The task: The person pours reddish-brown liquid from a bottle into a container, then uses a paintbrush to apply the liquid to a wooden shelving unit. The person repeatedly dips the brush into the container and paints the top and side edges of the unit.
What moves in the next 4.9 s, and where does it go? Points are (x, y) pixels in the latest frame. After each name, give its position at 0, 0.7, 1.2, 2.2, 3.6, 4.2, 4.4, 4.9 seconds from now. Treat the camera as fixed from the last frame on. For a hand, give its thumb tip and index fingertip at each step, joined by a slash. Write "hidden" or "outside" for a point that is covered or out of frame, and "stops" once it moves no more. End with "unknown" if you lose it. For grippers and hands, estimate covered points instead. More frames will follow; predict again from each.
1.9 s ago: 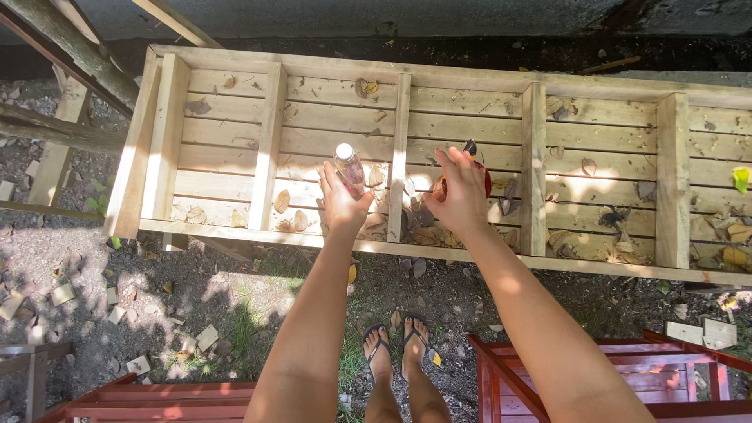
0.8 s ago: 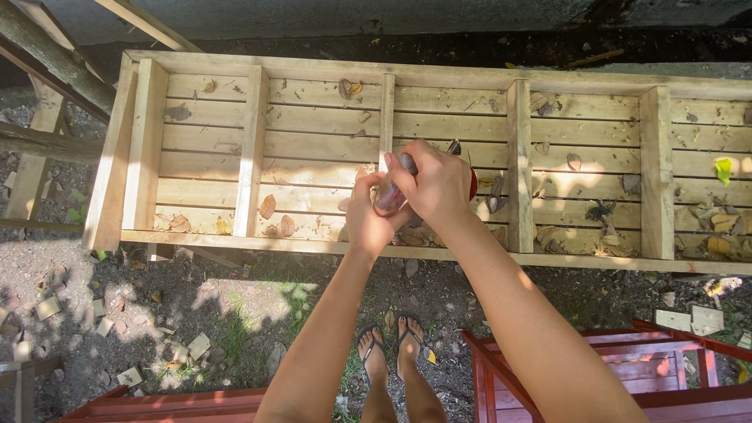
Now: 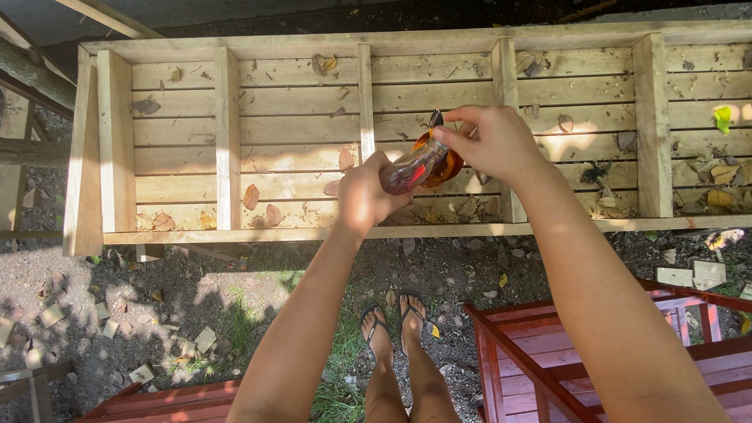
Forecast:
clear glass bottle of amber liquid: (405, 172) (402, 169) (401, 171) (376, 187) (377, 192) (386, 170) (383, 172) (374, 190)
small silver bottle cap: (439, 143) (440, 141) (442, 145) (468, 136) (468, 144) stops
left hand: (413, 196)/(389, 171) (403, 194)/(384, 170) (397, 200)/(380, 172) (380, 206)/(372, 179) (379, 208)/(374, 181) (393, 195)/(373, 166) (385, 196)/(368, 168) (378, 208)/(371, 179)
right hand: (434, 136)/(443, 121) (431, 140)/(438, 138) (433, 135)/(432, 135) (464, 141)/(468, 127) (463, 151)/(467, 139) stops

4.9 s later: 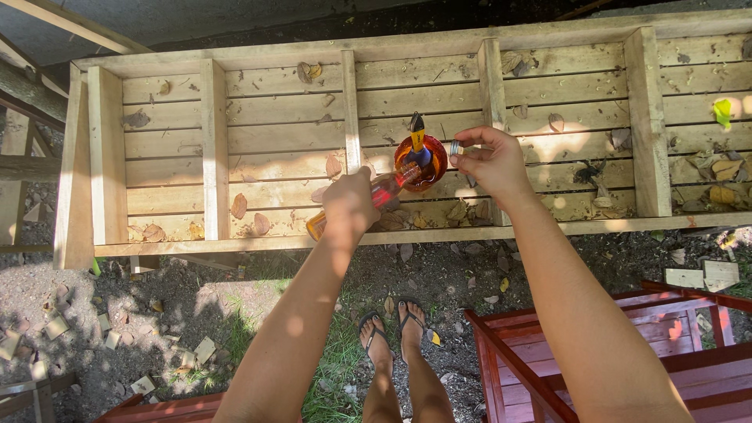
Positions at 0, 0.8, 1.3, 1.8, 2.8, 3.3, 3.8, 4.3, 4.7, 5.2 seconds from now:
clear glass bottle of amber liquid: (369, 196) (371, 198) (390, 184) (397, 177) (363, 183) (320, 182) (295, 170) (277, 153) (293, 150) (295, 150)
small silver bottle cap: (456, 148) (457, 153) (460, 148) (439, 149) (387, 159) (262, 172) (243, 156) (248, 146) (272, 138) (272, 131)
left hand: (373, 215)/(365, 185) (373, 212)/(366, 184) (393, 208)/(379, 181) (392, 207)/(378, 173) (378, 208)/(364, 179) (359, 195)/(337, 174) (351, 173)/(328, 166) (326, 159)/(299, 163) (337, 158)/(306, 159) (388, 195)/(356, 184)
right hand: (453, 161)/(456, 139) (455, 166)/(457, 145) (457, 157)/(457, 141) (444, 161)/(437, 138) (401, 139)/(423, 154) (370, 176)/(351, 151) (337, 159)/(331, 145) (358, 152)/(358, 131) (391, 150)/(386, 139) (486, 135)/(486, 125)

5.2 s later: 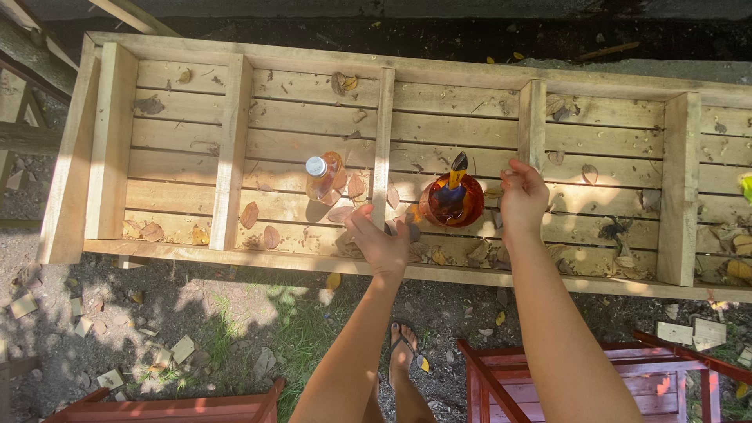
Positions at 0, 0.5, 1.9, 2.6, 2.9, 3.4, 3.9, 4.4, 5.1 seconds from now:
red-stained plastic container: (454, 201) (457, 202) outside outside outside outside outside hidden hidden
paintbrush with yellow, blue and black handle: (456, 179) (460, 179) outside outside hidden hidden hidden hidden hidden
left hand: (399, 220)/(369, 203) (465, 223)/(428, 178) (457, 338)/(411, 275) outside outside outside outside outside outside
right hand: (508, 173)/(509, 162) (492, 199)/(481, 196) (485, 247)/(472, 211) outside outside outside outside outside outside

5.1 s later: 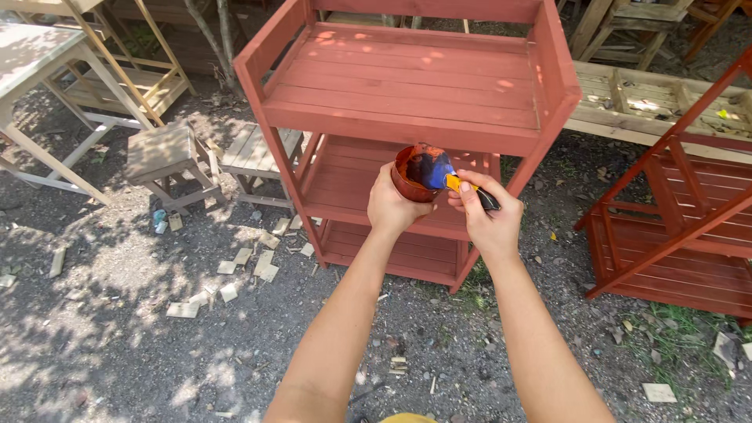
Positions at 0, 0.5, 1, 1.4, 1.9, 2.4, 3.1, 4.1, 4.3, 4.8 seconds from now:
red-stained plastic container: (417, 174) (409, 150) (404, 110) (423, 96) (430, 85) (434, 77) (437, 86) (447, 91) stops
paintbrush with yellow, blue and black handle: (452, 181) (433, 149) (455, 89) (484, 61) (483, 69) (483, 63) (477, 62) (494, 52) (494, 51) (512, 42)
left hand: (434, 210)/(401, 167) (419, 184)/(393, 152) (416, 138)/(386, 100) (425, 134)/(406, 80) (440, 114)/(420, 66) (440, 116)/(422, 52) (448, 121)/(428, 68) (460, 112)/(443, 85) (461, 110)/(444, 86) (457, 113)/(434, 79)
right hand: (465, 183)/(459, 175) (440, 152)/(439, 144) (450, 87)/(461, 81) (472, 51)/(479, 57) (473, 68)/(483, 53) (468, 70)/(477, 58) (465, 68)/(474, 50) (482, 55)/(492, 42) (482, 51)/(494, 39) (502, 44)/(512, 33)

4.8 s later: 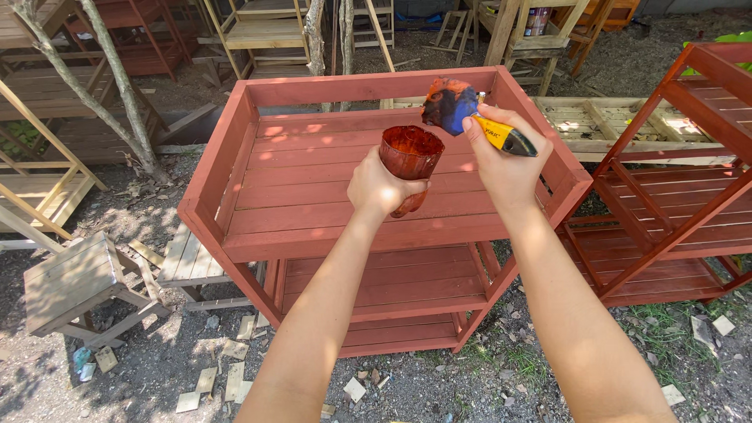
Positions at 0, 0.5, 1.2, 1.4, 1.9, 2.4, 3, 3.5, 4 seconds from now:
red-stained plastic container: (410, 162) (413, 162) (416, 166) (411, 165) (415, 160) (415, 160) (393, 163) stops
paintbrush with yellow, blue and black handle: (479, 121) (466, 134) (463, 130) (463, 133) (472, 137) (456, 137) (465, 123) (440, 128) (444, 123)
left hand: (428, 187)/(393, 154) (431, 193)/(395, 151) (433, 189)/(404, 160) (426, 196)/(394, 154) (424, 200)/(394, 142) (425, 199)/(392, 141) (408, 198)/(371, 152) stops
right hand: (470, 124)/(476, 112) (454, 135)/(458, 120) (452, 130)/(462, 119) (455, 136)/(460, 124) (463, 135)/(466, 128) (452, 130)/(453, 130) (452, 123)/(456, 109) (428, 129)/(433, 114) (432, 120)/(440, 110)

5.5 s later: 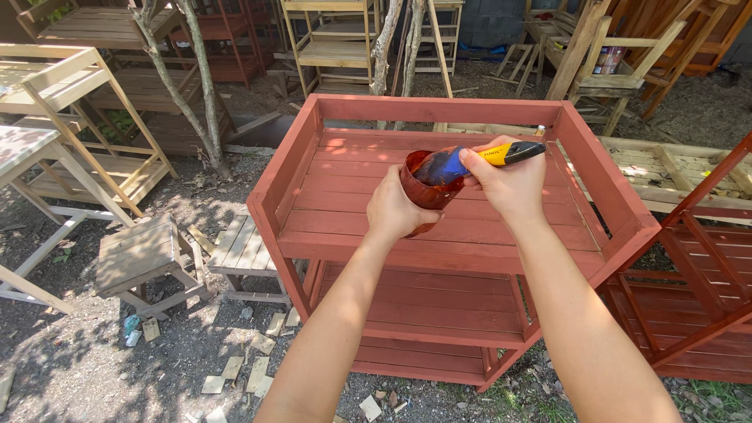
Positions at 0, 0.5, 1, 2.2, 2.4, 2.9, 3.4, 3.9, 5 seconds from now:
paintbrush with yellow, blue and black handle: (477, 160) (469, 158) (482, 156) (462, 169) (463, 166) (467, 164) (506, 145) (497, 148) (509, 152)
left hand: (440, 219)/(407, 170) (431, 217)/(395, 168) (444, 215)/(403, 169) (428, 211)/(396, 167) (427, 211)/(397, 167) (433, 213)/(400, 170) (444, 215)/(408, 166) (451, 217)/(416, 164) (456, 220)/(422, 176)
right hand: (464, 150)/(472, 157) (462, 141)/(472, 159) (478, 135)/(482, 156) (455, 181)/(456, 161) (455, 178)/(453, 159) (460, 176)/(459, 157) (494, 137)/(504, 138) (487, 133)/(493, 146) (499, 144)/(508, 147)

